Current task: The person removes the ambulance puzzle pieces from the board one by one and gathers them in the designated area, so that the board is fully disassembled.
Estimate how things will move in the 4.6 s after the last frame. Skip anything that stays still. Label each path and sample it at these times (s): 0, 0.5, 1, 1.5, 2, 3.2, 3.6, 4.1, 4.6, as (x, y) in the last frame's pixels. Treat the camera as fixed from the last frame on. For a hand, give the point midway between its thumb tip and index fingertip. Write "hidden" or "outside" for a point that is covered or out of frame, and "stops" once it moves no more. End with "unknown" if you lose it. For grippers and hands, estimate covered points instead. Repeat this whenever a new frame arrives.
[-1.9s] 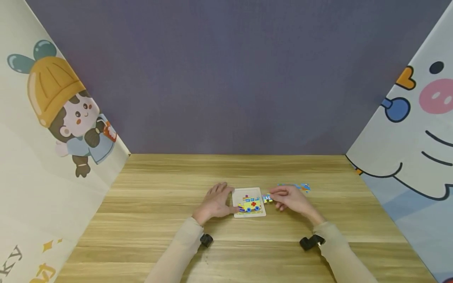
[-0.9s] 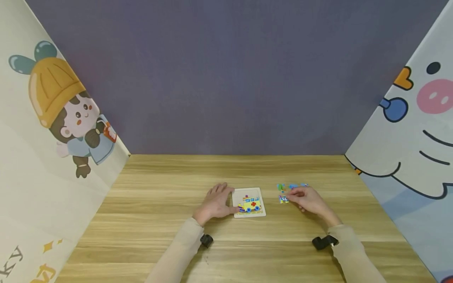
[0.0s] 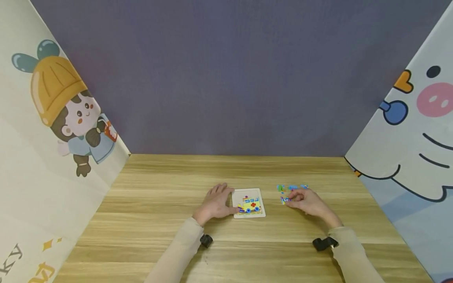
right hand: (291, 203) (290, 203) (284, 201) (268, 200) (253, 201) (251, 197) stops

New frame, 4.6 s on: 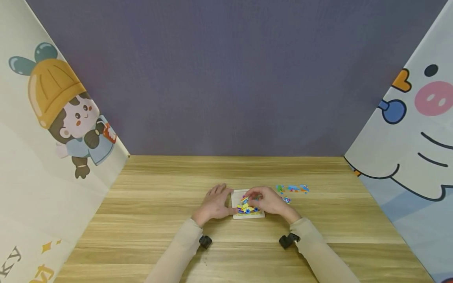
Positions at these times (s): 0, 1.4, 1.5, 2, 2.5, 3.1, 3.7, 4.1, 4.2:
yellow puzzle piece with red siren: (245, 202) (257, 200) (260, 200) (274, 200) (294, 198) stops
right hand: (248, 202) (261, 198) (264, 198) (279, 196) (299, 194) (302, 197) stops

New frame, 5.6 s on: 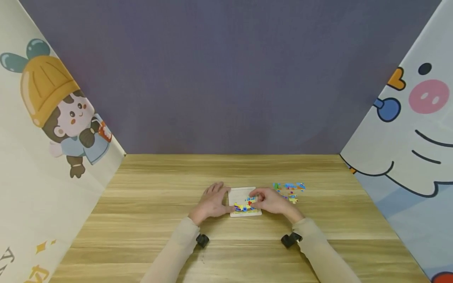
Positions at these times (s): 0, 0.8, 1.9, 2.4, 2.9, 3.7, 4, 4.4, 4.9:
puzzle piece with red cross: (251, 200) (250, 200) (251, 200) (251, 200) (256, 199) (279, 197) (290, 196) (304, 196) (305, 199)
right hand: (252, 203) (250, 203) (255, 198) (255, 198) (262, 197) (285, 194) (297, 192) (311, 191) (310, 196)

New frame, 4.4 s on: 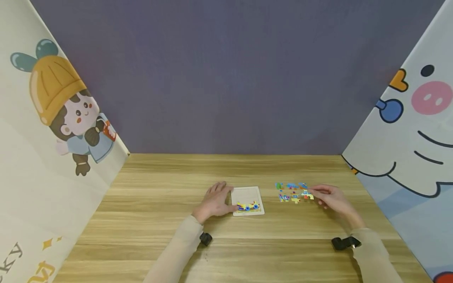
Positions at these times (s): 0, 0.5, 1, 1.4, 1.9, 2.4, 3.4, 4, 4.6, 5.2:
right hand: (313, 191) (312, 196) (313, 199) (313, 197) (298, 195) (278, 197) (247, 206) (242, 211) stops

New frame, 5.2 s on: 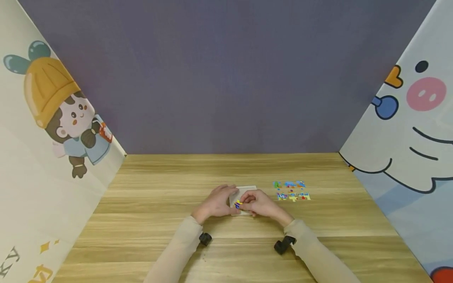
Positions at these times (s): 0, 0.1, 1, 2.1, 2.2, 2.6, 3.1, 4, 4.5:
yellow corner puzzle piece with purple bumper: (239, 205) (239, 205) (247, 201) (262, 203) (264, 204) (274, 204) (284, 206) (285, 207) hidden
right hand: (242, 208) (242, 207) (251, 202) (266, 203) (268, 203) (279, 203) (288, 205) (286, 206) (273, 205)

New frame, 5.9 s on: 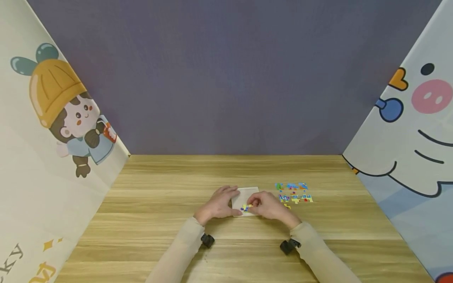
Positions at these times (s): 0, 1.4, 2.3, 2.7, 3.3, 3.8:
yellow puzzle piece with blue wheel: (247, 208) (247, 207) (263, 208) (270, 202) (280, 200) (295, 199)
right hand: (250, 210) (253, 208) (267, 205) (275, 202) (287, 200) (302, 200)

